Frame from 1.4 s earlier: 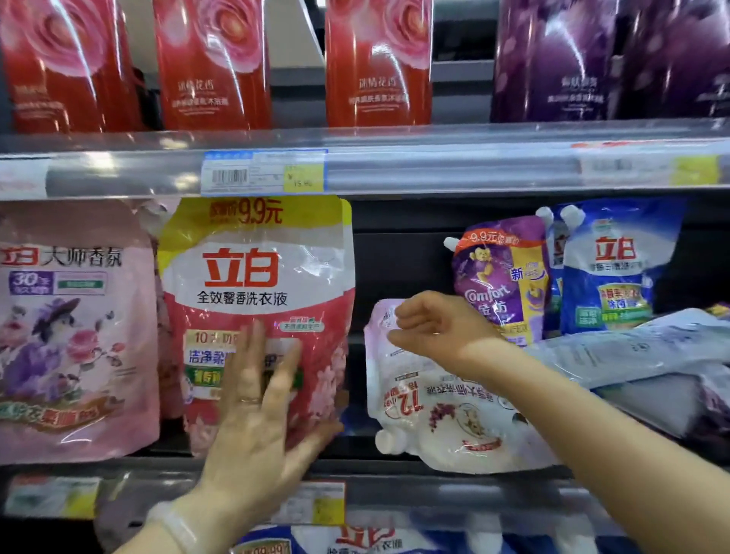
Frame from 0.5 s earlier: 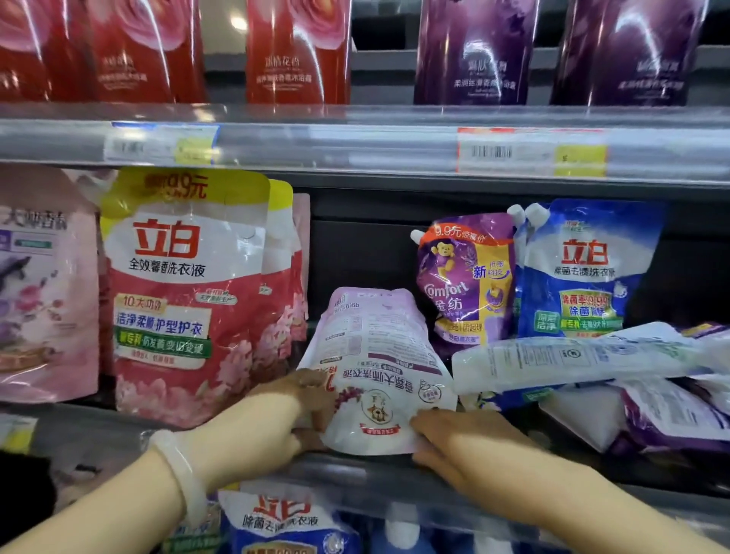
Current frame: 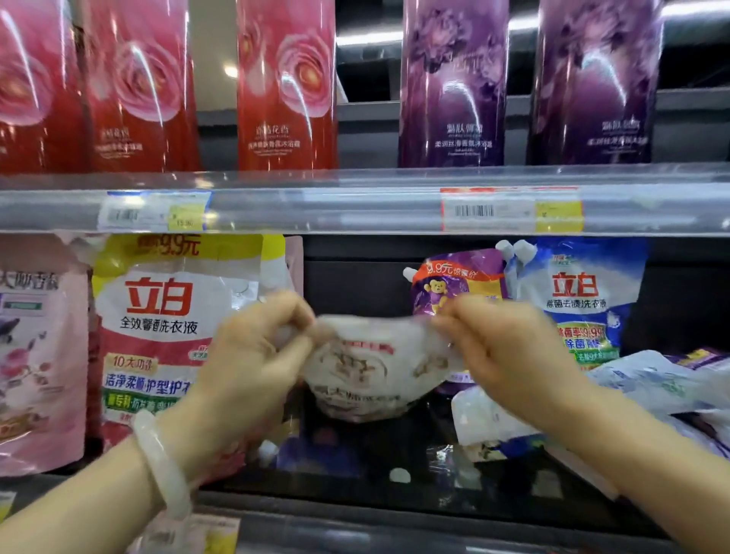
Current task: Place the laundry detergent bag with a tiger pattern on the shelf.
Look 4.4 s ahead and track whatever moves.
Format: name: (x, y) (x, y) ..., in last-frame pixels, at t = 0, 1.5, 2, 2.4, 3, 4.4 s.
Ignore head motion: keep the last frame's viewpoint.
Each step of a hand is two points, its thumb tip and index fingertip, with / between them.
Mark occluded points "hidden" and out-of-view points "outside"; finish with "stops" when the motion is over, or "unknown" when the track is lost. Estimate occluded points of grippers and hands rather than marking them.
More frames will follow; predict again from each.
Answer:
tiger pattern detergent bag: (374, 368) (367, 353) (361, 338) (365, 328) (361, 325) (358, 326)
blue detergent bag: (593, 397) (593, 397) (593, 397) (593, 397) (552, 402) (457, 338)
left hand: (336, 328)/(315, 342) (381, 432)/(311, 322) (372, 416)/(305, 318) (373, 402)/(318, 316) (385, 452)/(409, 365) (444, 367)/(452, 366)
right hand: (428, 315)/(438, 329) (390, 370)/(412, 343) (375, 390)/(409, 351) (376, 377)/(423, 344) (506, 436)/(524, 437) (532, 377)/(539, 374)

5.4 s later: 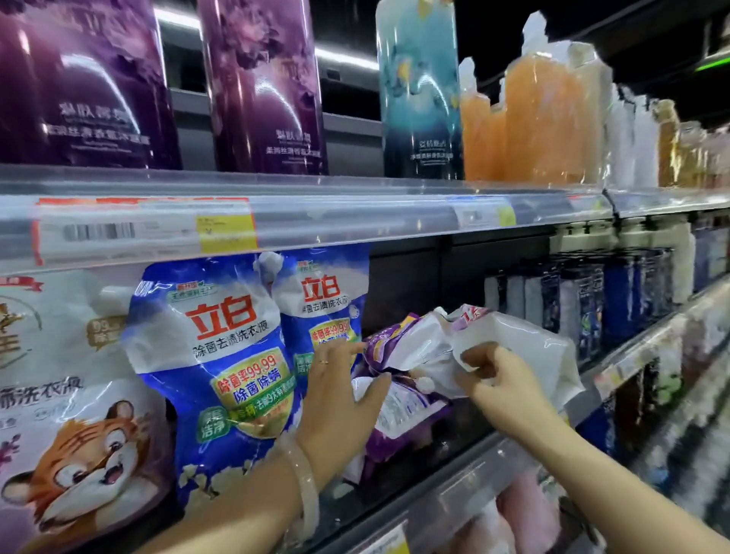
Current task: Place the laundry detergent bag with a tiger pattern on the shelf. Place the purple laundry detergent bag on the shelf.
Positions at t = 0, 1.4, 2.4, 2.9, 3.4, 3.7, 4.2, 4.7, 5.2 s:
blue detergent bag: (222, 371) (222, 371) (222, 371) (222, 371) (222, 371) (222, 371) (222, 371) (242, 368) (293, 361)
tiger pattern detergent bag: (513, 354) (557, 351) (549, 358) (222, 451) (67, 463) (58, 452) (7, 458) outside outside
left hand: (385, 369)/(371, 338) (529, 360)/(519, 358) (540, 386)/(501, 356) outside/(164, 522) outside outside outside (343, 434)/(290, 367) (398, 436)/(374, 377)
right hand: (452, 369)/(455, 359) (545, 337)/(528, 352) (538, 341)/(530, 338) (251, 417)/(238, 381) (91, 475)/(128, 381) (64, 551)/(127, 413) (75, 545)/(132, 399) (335, 383)/(339, 356) (408, 391)/(410, 374)

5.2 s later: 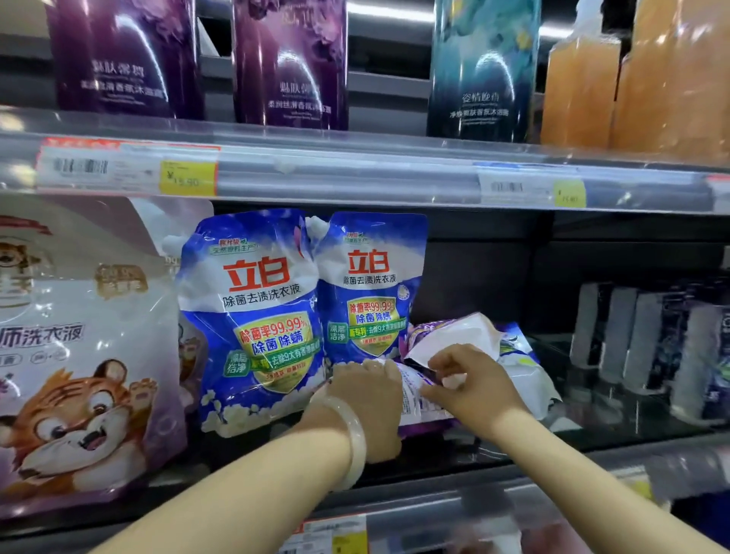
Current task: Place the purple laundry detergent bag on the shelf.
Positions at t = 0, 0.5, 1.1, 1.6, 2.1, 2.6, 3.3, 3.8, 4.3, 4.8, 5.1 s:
blue detergent bag: (257, 320) (257, 320) (257, 320) (257, 320) (249, 226) (344, 277) (396, 314) stops
purple Comfort bag: (413, 402) (407, 386) (330, 365) (305, 359) (252, 362) (254, 363) (283, 349) (262, 334) (263, 317) (260, 326) (260, 326)
purple Comfort bag: (454, 340) (454, 340) (454, 340) (454, 340) (454, 340) (454, 340) (454, 340) (454, 340) (454, 340) (487, 334) (483, 337)
left hand: (397, 428)/(390, 362) (380, 387)/(379, 373) (275, 353)/(284, 369) (269, 360)/(272, 342) (220, 373)/(201, 354) (219, 373)/(204, 368) (314, 403)/(238, 337) (298, 402)/(202, 320) (325, 376)/(248, 313) (493, 347)/(457, 326) (475, 366)/(480, 349)
right hand: (420, 385)/(426, 368) (458, 342)/(463, 357) (393, 286)/(409, 274) (344, 328)/(340, 318) (312, 337)/(316, 326) (319, 342)/(314, 342) (407, 327)/(457, 289) (293, 388)/(314, 331) (338, 388)/(346, 352) (505, 289)/(518, 315) (494, 317)/(496, 330)

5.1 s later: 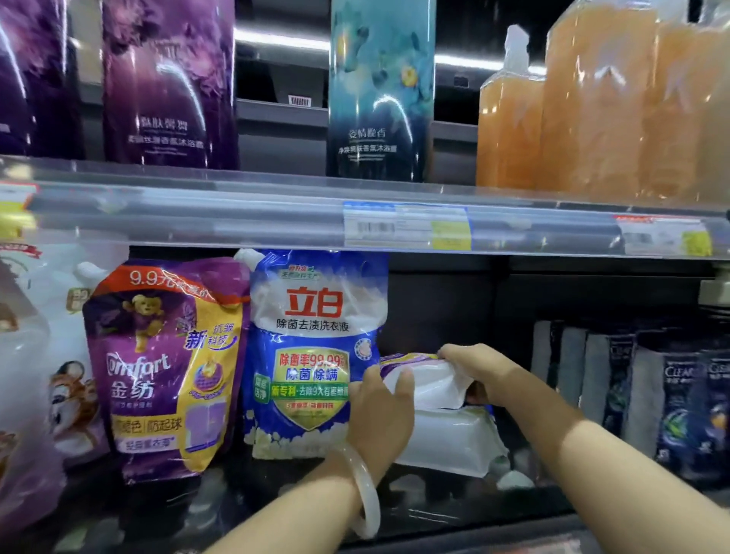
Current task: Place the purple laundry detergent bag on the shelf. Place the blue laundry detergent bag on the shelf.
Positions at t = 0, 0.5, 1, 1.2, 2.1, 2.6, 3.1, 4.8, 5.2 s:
purple Comfort bag: (424, 380) (463, 419) (459, 445) (452, 434) (92, 413) (69, 417) (88, 401) (140, 403) (140, 403)
blue detergent bag: (451, 437) (451, 437) (451, 437) (451, 437) (451, 437) (451, 437) (451, 437) (447, 422) (467, 434)
left hand: (402, 416)/(413, 395) (410, 370)/(424, 405) (474, 471)/(448, 439) (463, 487)/(435, 425) (173, 500)/(42, 377) (168, 495)/(24, 389) (175, 489)/(44, 391) (428, 406)/(412, 433) (464, 402)/(450, 417)
right hand: (435, 358)/(439, 372) (492, 412)/(495, 417) (473, 424)/(465, 424) (484, 440)/(491, 412) (171, 444)/(207, 393) (125, 406)/(188, 356) (161, 305)/(165, 294) (454, 409)/(470, 424) (482, 412)/(491, 429)

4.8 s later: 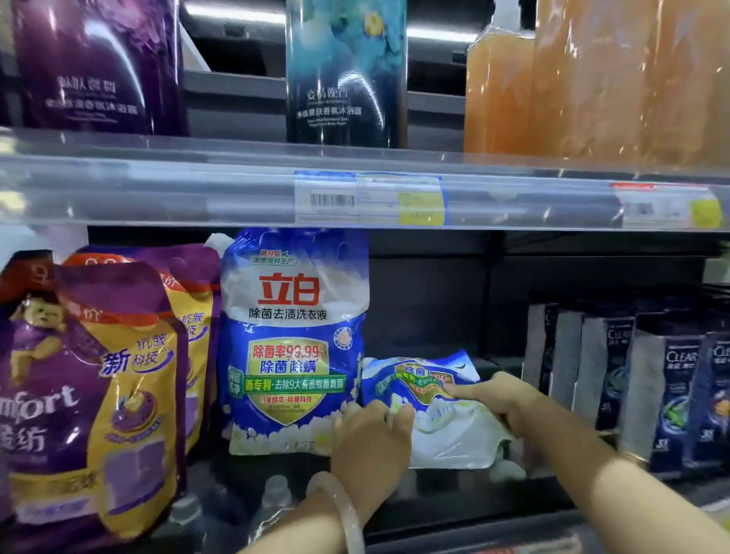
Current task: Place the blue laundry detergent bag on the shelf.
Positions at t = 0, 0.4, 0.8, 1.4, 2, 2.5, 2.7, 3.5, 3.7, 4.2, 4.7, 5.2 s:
purple Comfort bag: (86, 400) (86, 400) (86, 400) (86, 400) (86, 400) (101, 393) (128, 392) (120, 391) (121, 392) (135, 386) (134, 391) (112, 392)
blue detergent bag: (433, 411) (454, 424) (480, 415) (406, 376) (307, 377) (316, 374) (317, 372) (267, 377) stops
left hand: (410, 396)/(395, 424) (449, 391)/(434, 407) (483, 438)/(453, 390) (379, 452)/(335, 357) (291, 484)/(191, 350) (152, 389)/(143, 339) (142, 280)/(112, 253) (141, 441)/outside (108, 452)/outside (140, 455)/(4, 370) (138, 469)/(10, 374) (131, 502)/outside
right hand: (442, 397)/(459, 412) (470, 401)/(479, 419) (495, 417)/(490, 406) (413, 396)/(420, 350) (330, 452)/(337, 384) (331, 472)/(336, 403) (329, 468)/(334, 401) (101, 373)/(172, 302) (118, 350)/(163, 305) (166, 306)/(174, 324) (190, 305)/(191, 335) (92, 423)/(150, 307)

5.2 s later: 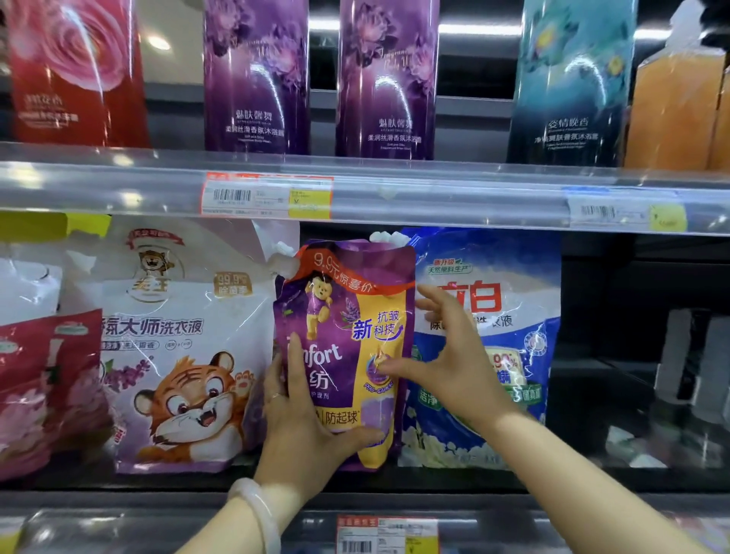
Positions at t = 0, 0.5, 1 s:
right hand: (373, 369)/(410, 287) (371, 311)/(372, 290) (393, 310)/(391, 294)

